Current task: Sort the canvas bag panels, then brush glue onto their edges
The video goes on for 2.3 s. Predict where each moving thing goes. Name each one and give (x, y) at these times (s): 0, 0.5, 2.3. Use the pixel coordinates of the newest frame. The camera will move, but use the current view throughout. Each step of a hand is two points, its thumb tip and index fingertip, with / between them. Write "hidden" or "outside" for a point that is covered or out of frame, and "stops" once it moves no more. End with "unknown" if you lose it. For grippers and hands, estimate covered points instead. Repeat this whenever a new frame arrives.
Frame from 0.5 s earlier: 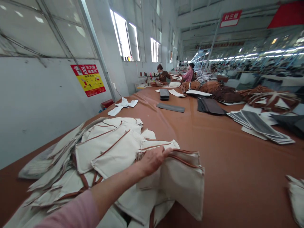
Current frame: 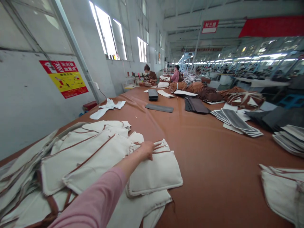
stack of cream canvas panels with brown trim: (154, 170) (181, 214) outside
left hand: (155, 154)/(152, 150) (177, 204)/(180, 199) unknown

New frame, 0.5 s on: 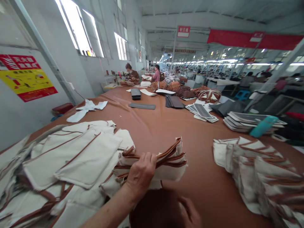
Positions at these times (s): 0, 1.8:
stack of cream canvas panels with brown trim: (154, 167) (169, 200)

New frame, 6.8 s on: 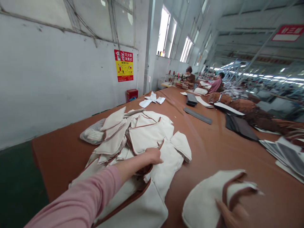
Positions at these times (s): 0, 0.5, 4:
stack of cream canvas panels with brown trim: (216, 196) (177, 176) (212, 180)
cream canvas panel with brown trim: (147, 136) (147, 136) (154, 134)
left hand: (163, 157)/(159, 154) (169, 172)/(170, 170) (146, 150)/(147, 150)
right hand: (210, 193)/(210, 189) (174, 166)/(175, 168) (213, 168)/(219, 177)

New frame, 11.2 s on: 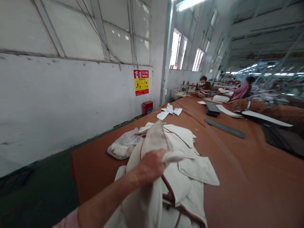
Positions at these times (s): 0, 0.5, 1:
bunch of cream canvas panels: (150, 174) (145, 196) (139, 197)
cream canvas panel with brown trim: hidden (216, 207) (212, 201)
left hand: (163, 164)/(167, 160) (157, 174)/(157, 174) (181, 225)/(178, 214)

